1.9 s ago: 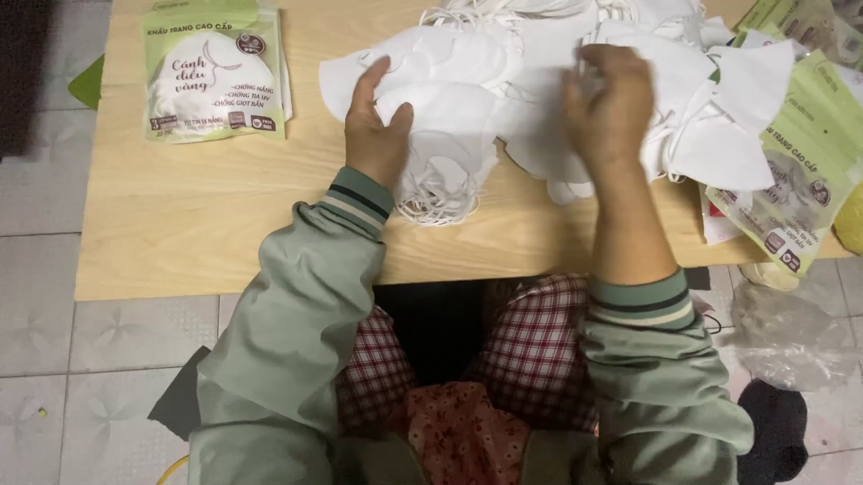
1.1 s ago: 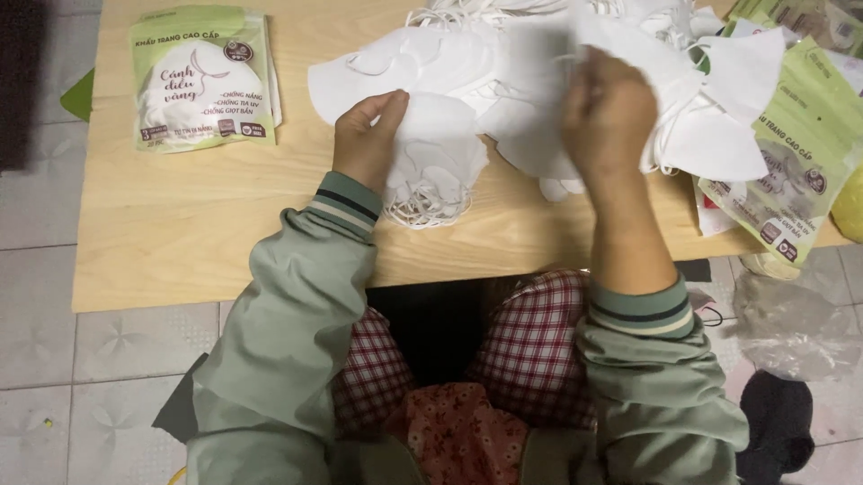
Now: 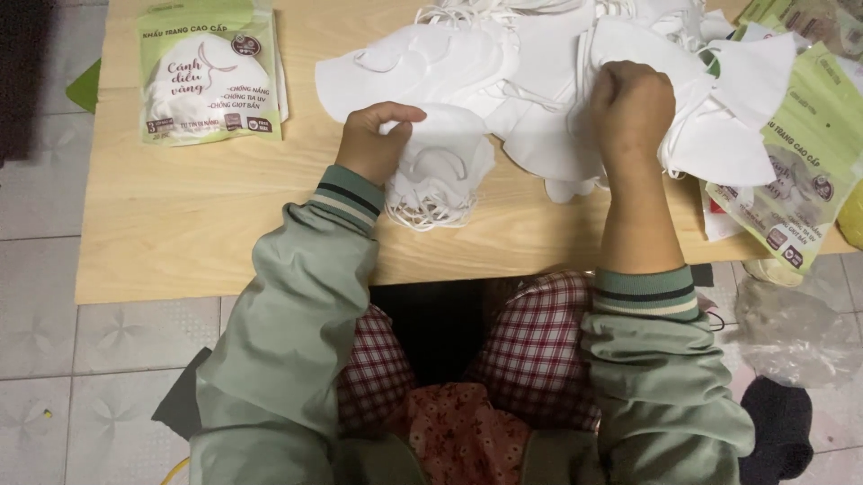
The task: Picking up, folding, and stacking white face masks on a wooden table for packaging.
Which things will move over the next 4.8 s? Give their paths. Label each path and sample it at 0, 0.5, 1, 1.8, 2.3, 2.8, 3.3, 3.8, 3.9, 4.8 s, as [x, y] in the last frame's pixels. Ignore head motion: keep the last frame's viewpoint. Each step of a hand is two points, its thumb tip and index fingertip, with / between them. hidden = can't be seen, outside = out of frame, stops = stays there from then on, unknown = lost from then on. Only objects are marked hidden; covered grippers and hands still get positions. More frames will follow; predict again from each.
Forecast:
stack of white face masks: [438, 159] [438, 159] [421, 159] [411, 110] [365, 86] [429, 122] [433, 135] [367, 88] [367, 86] [400, 112]
white face mask: [442, 140] hidden hidden hidden [497, 68] [440, 114] hidden hidden hidden hidden
white face mask: [647, 59] [476, 95] hidden hidden hidden hidden hidden hidden hidden hidden
white face mask: hidden hidden hidden hidden hidden hidden hidden [437, 158] [441, 159] [441, 105]
left hand: [404, 128]/[420, 121] [418, 126]/[423, 129] [411, 121]/[411, 129] [370, 78]/[378, 73] [332, 72]/[339, 63] [386, 81]/[399, 73] [417, 110]/[407, 84] [343, 77]/[340, 62] [343, 76]/[340, 62] [363, 82]/[366, 61]
right hand: [609, 79]/[607, 69] [529, 87]/[521, 83] [438, 159]/[423, 149] [459, 167]/[464, 131] [538, 70]/[550, 63] [486, 101]/[490, 96] [474, 107]/[476, 103] [449, 173]/[467, 115] [449, 176]/[472, 101] [491, 97]/[496, 89]

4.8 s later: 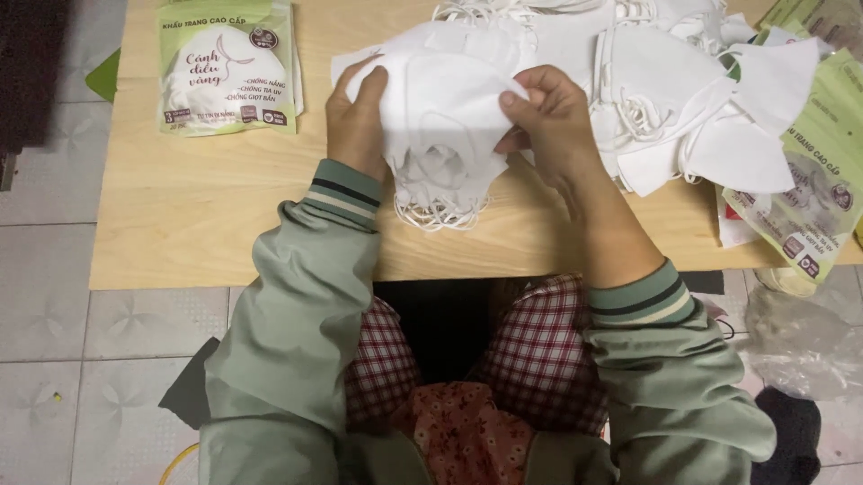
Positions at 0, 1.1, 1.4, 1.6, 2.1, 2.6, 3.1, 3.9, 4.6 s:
stack of white face masks: [418, 105] [386, 85] [380, 85] [373, 83] [442, 131] [431, 120] [380, 84] [365, 83] [423, 125]
white face mask: hidden [446, 162] [462, 137] [480, 91] [447, 121] hidden hidden hidden hidden
white face mask: hidden hidden hidden hidden hidden hidden [452, 159] [496, 102] [480, 99]
left hand: [379, 76]/[382, 55] [357, 71]/[346, 58] [352, 72]/[344, 58] [347, 68]/[339, 57] [402, 69]/[394, 79] [413, 93]/[404, 80] [354, 69]/[342, 60] [342, 64]/[330, 58] [408, 73]/[420, 89]
right hand: [507, 95]/[512, 86] [474, 165]/[482, 145] [496, 143]/[495, 133] [523, 96]/[524, 85] [482, 116]/[484, 108] [485, 101]/[486, 97] [482, 156]/[491, 141] [550, 85]/[555, 76] [525, 92]/[534, 83]

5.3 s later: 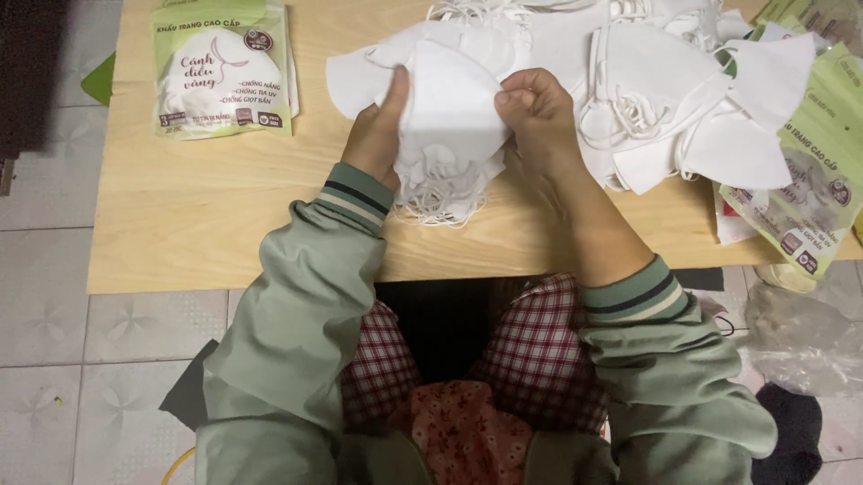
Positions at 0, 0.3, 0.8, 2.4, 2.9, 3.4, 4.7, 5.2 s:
stack of white face masks: [431, 135] [423, 128] [437, 132] hidden hidden [390, 113] [395, 132] [404, 147]
white face mask: [456, 101] [497, 74] [444, 128] hidden hidden hidden hidden hidden
white face mask: hidden hidden hidden hidden hidden [495, 91] [408, 116] [419, 126]
left hand: [395, 73]/[417, 98] [389, 82]/[402, 92] [420, 94]/[410, 85] unknown
right hand: [500, 97]/[502, 91] [550, 73]/[558, 58] [486, 106]/[487, 95] [426, 167]/[458, 97] [527, 96]/[548, 76] [526, 86]/[545, 63] [434, 112]/[439, 99] [442, 115]/[446, 107]

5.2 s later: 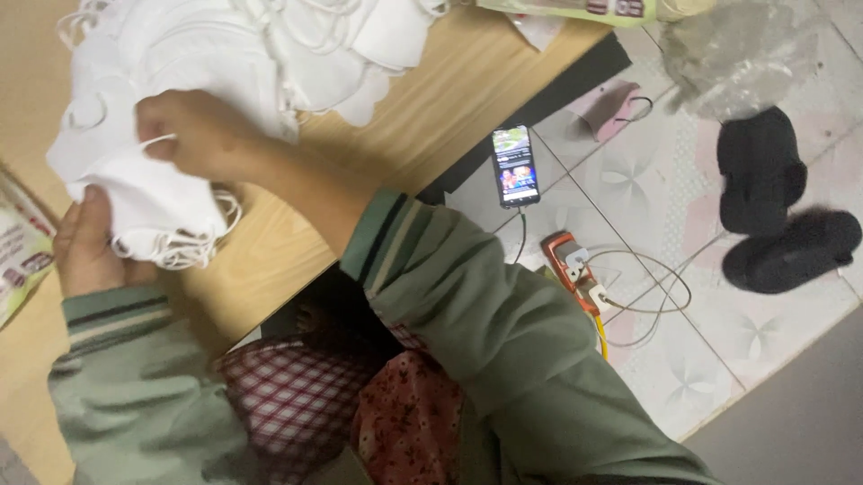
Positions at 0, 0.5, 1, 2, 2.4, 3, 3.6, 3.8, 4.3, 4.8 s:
stack of white face masks: [155, 216] [194, 185] [182, 192] [177, 220] [193, 196] [175, 187] [189, 186] [176, 201] [176, 224] [153, 206]
white face mask: hidden hidden [213, 95] [153, 158] [183, 163] [172, 176] hidden hidden hidden hidden
white face mask: hidden hidden hidden hidden hidden hidden hidden [170, 84] [98, 188] [133, 195]
left hand: [92, 196]/[110, 181] [144, 190]/[147, 176] [143, 204]/[135, 174] [61, 199]/[120, 186] [115, 187]/[132, 180] [79, 186]/[115, 162] [128, 176]/[120, 170] [119, 185]/[113, 175] [108, 183]/[96, 165] [59, 193]/[91, 160]
right hand: [157, 153]/[152, 142] [202, 60]/[204, 41] [227, 74]/[235, 51] [169, 110]/[165, 97] [187, 99]/[179, 97] [168, 136]/[162, 135] [201, 57]/[212, 53] [136, 108]/[100, 86] [103, 144]/[92, 121] [153, 159]/[143, 139]

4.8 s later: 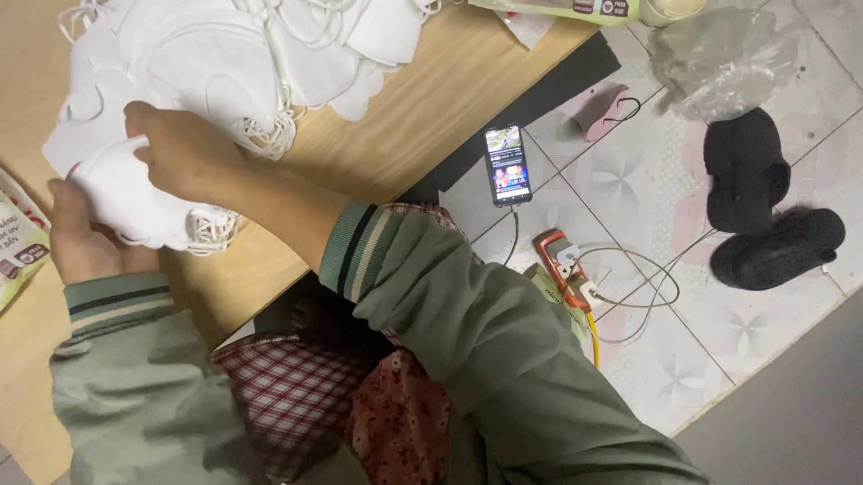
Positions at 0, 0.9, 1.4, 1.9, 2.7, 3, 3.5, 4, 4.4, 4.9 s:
stack of white face masks: [148, 202] [170, 196] [176, 194] [175, 194] [170, 210] [169, 211] [154, 205] [164, 197] [170, 196] [185, 210]
white face mask: hidden hidden hidden [192, 76] [139, 187] [134, 185] hidden hidden hidden hidden
white face mask: hidden hidden hidden hidden hidden hidden [201, 75] [201, 75] [184, 73] [119, 179]
left hand: [54, 188]/[86, 156] [116, 200]/[105, 171] [118, 198]/[109, 173] [116, 195]/[111, 172] [85, 188]/[100, 177] [96, 191]/[100, 187] [116, 200]/[45, 163] [120, 198]/[108, 177] [123, 197]/[113, 177] [16, 208]/[92, 175]
right hand: [149, 155]/[139, 135] [222, 58]/[209, 18] [215, 63]/[202, 48] [179, 70]/[146, 46] [152, 156]/[144, 140] [154, 156]/[153, 137] [156, 140]/[159, 129] [214, 67]/[195, 34] [205, 72]/[193, 56] [159, 131]/[146, 108]

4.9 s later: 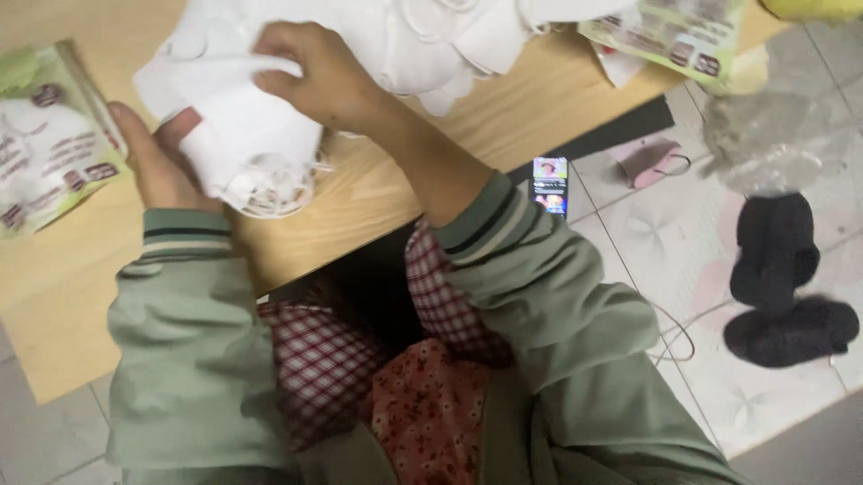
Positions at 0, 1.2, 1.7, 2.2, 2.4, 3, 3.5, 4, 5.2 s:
stack of white face masks: [256, 162] [262, 149] [252, 146] [263, 145] [259, 144] [261, 144] [262, 144] [265, 145] [269, 150]
white face mask: hidden [307, 59] [307, 59] [307, 59] [305, 49] [227, 52] [242, 130] hidden hidden
white face mask: hidden hidden hidden hidden hidden hidden hidden [313, 51] [269, 129]
left hand: [113, 119]/[177, 108] [207, 134]/[198, 129] [197, 133]/[189, 125] [206, 130]/[202, 127] [203, 131]/[200, 126] [190, 128]/[200, 119] [189, 121]/[208, 113] [197, 128]/[209, 123] [202, 127]/[214, 118]
right hand: [263, 81]/[258, 56] [357, 27]/[345, 8] [351, 20]/[339, 2] [356, 32]/[347, 16] [355, 33]/[340, 5] [285, 13]/outside [277, 106]/[275, 96] [347, 51]/[342, 11] [286, 129]/[273, 94]

